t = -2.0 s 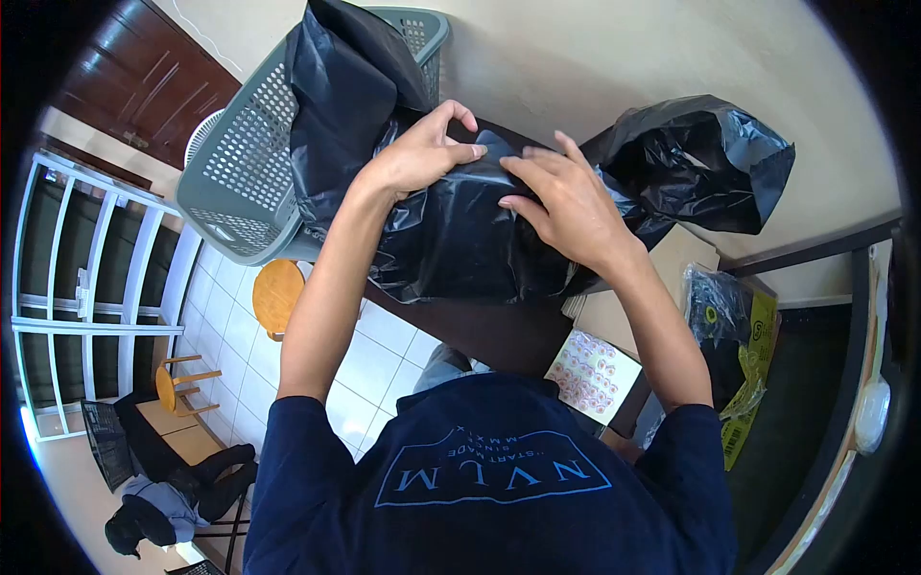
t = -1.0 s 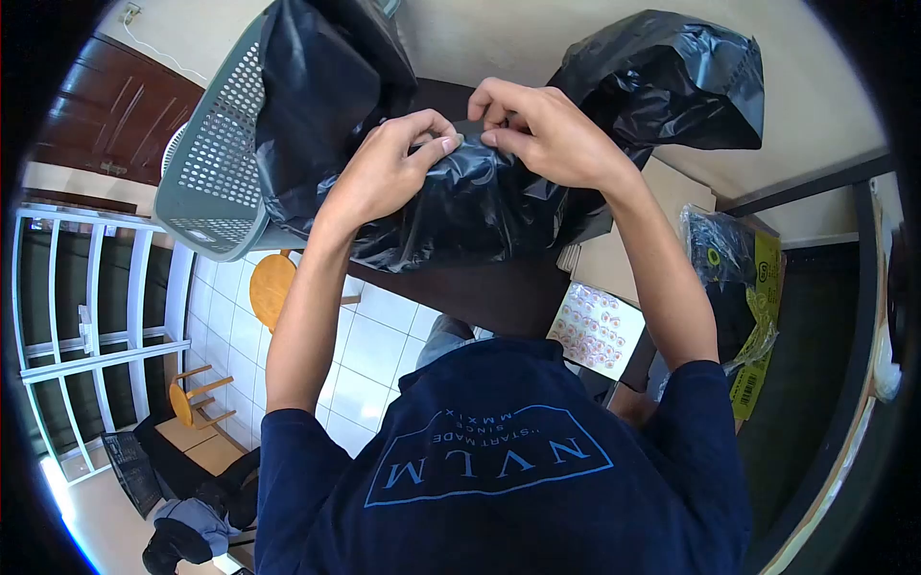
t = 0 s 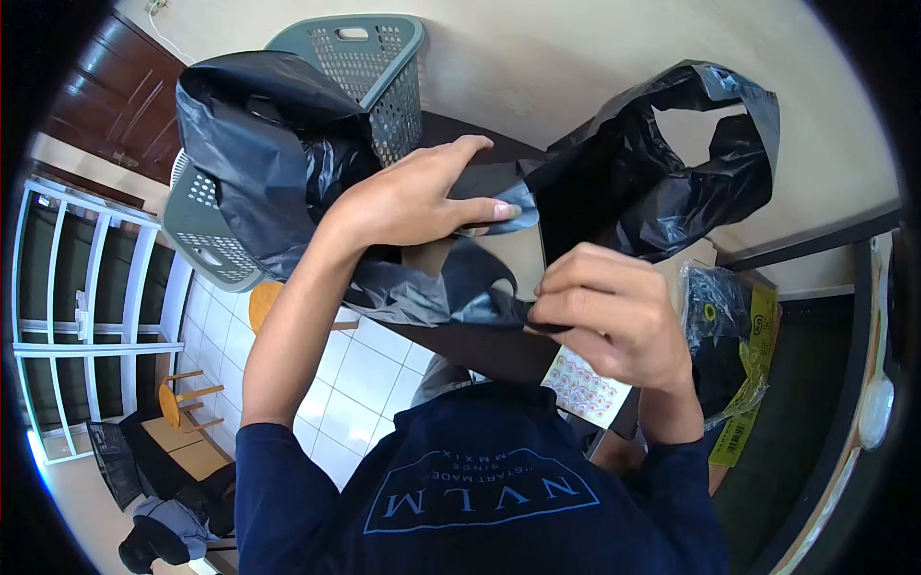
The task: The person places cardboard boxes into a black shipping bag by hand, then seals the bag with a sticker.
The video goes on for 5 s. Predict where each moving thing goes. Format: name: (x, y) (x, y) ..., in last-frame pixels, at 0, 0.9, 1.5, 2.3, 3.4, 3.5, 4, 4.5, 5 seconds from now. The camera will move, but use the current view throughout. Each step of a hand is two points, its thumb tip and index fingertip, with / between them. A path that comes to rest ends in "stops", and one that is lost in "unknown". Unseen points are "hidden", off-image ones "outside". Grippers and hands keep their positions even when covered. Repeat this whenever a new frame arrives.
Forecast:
black plastic bag: (475, 273) (460, 215) (474, 225) (526, 265) (484, 231) (480, 226) (478, 227) (460, 211) (463, 210)
round white sticker: hidden hidden hidden hidden hidden hidden (626, 359) (508, 109) (545, 83)
left hand: (497, 196)/(486, 146) (472, 125)/(478, 133) (461, 143)/(457, 136) (456, 135)/(460, 138) (463, 126)/(460, 129) (464, 126)/(461, 129) (469, 128)/(467, 133) (455, 119)/(453, 118) (436, 181)/(408, 127)
right hand: (548, 320)/(550, 310) (513, 140)/(520, 129) (515, 138)/(520, 133) (655, 270)/(663, 256) (616, 376)/(617, 372) (617, 376)/(617, 373) (627, 361)/(632, 347) (533, 188)/(526, 118) (549, 173)/(562, 86)

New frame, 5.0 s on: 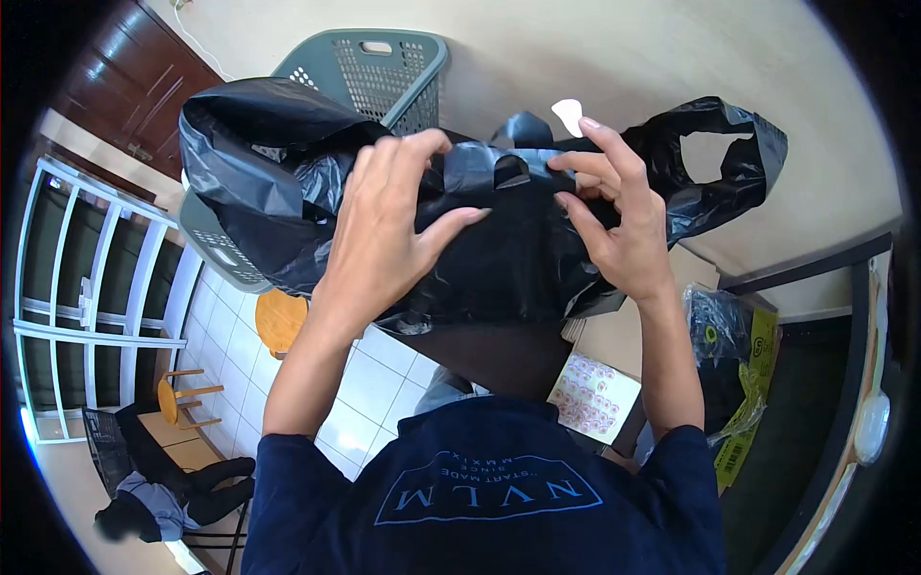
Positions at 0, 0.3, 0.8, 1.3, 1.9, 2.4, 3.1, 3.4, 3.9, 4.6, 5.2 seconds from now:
black plastic bag: (489, 230) (490, 246) (491, 250) (484, 248) (476, 244) (484, 242) (485, 237) (490, 235) (492, 233) (494, 226) (494, 236)
round white sticker: (568, 116) (565, 129) (559, 144) (503, 141) (530, 141) (536, 128) (560, 83) (536, 73) (565, 102) (544, 93) (554, 124)
left hand: (465, 201)/(444, 150) (465, 229)/(475, 197) (461, 223)/(446, 225) (464, 217)/(449, 221) (486, 153)/(486, 132) (454, 171)/(486, 162) (453, 181)/(486, 164) (452, 180)/(489, 167) (433, 176)/(463, 164) (444, 169)/(471, 150) (459, 189)/(481, 165)
right hand: (567, 199)/(585, 122) (568, 206)/(585, 132) (574, 226)/(578, 147) (534, 220)/(519, 144) (539, 211)/(541, 145) (534, 205)/(552, 136) (549, 166)/(573, 90) (541, 158)/(552, 81) (563, 155)/(581, 104) (550, 151)/(563, 95) (557, 175)/(576, 118)

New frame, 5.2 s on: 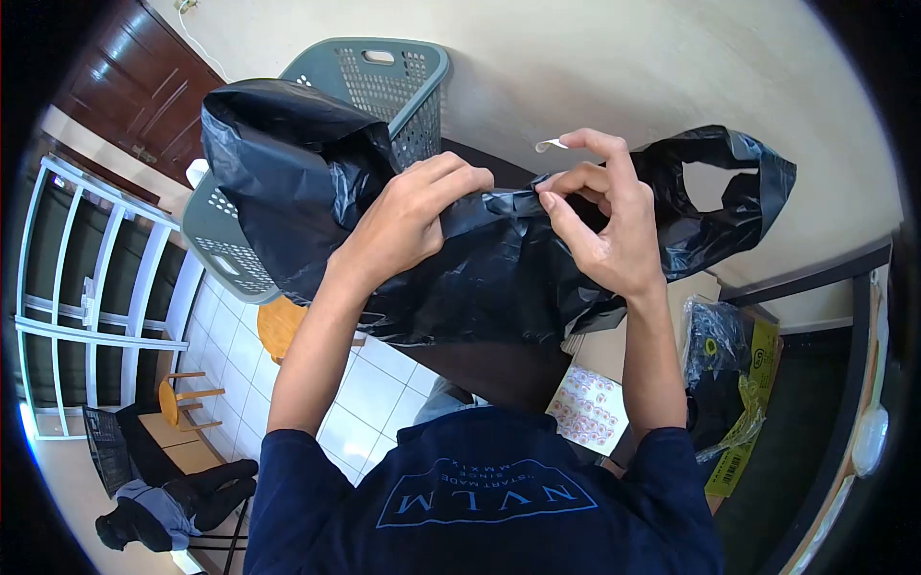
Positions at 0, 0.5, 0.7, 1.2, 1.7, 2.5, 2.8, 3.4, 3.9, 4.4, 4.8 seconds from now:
black plastic bag: (489, 256) (487, 258) (484, 255) (485, 260) (488, 270) (485, 279) (484, 280) (504, 255) (491, 249) (478, 253) (471, 261)
round white sticker: (550, 144) (577, 159) (573, 163) (558, 157) (553, 137) (555, 193) (560, 198) (512, 178) (524, 202) (532, 231) (513, 228)
left hand: (455, 207)/(478, 184) (464, 199)/(485, 179) (472, 194)/(486, 178) (483, 194)/(492, 181) (485, 209)/(490, 191) (497, 215)/(502, 199) (492, 228)/(493, 214) (479, 249)/(492, 232) (486, 221)/(491, 208) (483, 222)/(496, 208) (483, 225)/(495, 197)
right hand: (553, 195)/(572, 138) (537, 227)/(591, 159) (531, 221)/(588, 162) (523, 216)/(571, 156) (526, 197)/(570, 141) (544, 243)/(569, 193) (540, 253)/(571, 197) (505, 161)/(511, 161) (510, 184)/(522, 189) (523, 212)/(534, 210) (514, 212)/(520, 210)

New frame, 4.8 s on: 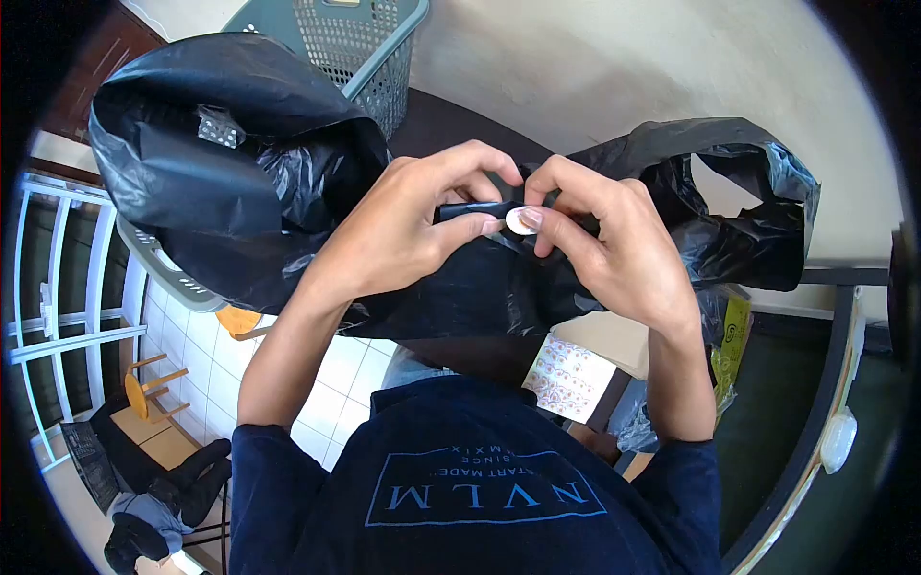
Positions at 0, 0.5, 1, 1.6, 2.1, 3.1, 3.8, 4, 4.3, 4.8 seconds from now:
black plastic bag: (482, 273) (481, 272) (490, 276) (486, 276) (495, 282) (472, 266) (489, 350) (482, 345) (489, 389) outside
round white sticker: (522, 220) (505, 211) (512, 209) (504, 217) (508, 211) (507, 187) (490, 195) (494, 188) (513, 210) (565, 480)
left hand: (496, 225)/(512, 188) (495, 216)/(501, 173) (497, 224)/(502, 184) (483, 237)/(502, 205) (500, 228)/(501, 202) (91, 129)/(106, 108) (118, 163)/(141, 90) (112, 135)/(149, 133) unknown
right hand: (542, 215)/(550, 214) (524, 208)/(533, 203) (535, 217)/(540, 193) (535, 226)/(537, 217) (533, 217)/(545, 217) (787, 179)/(816, 140) (804, 166)/(807, 135) (802, 164)/(802, 138) (832, 147)/(835, 113) unknown

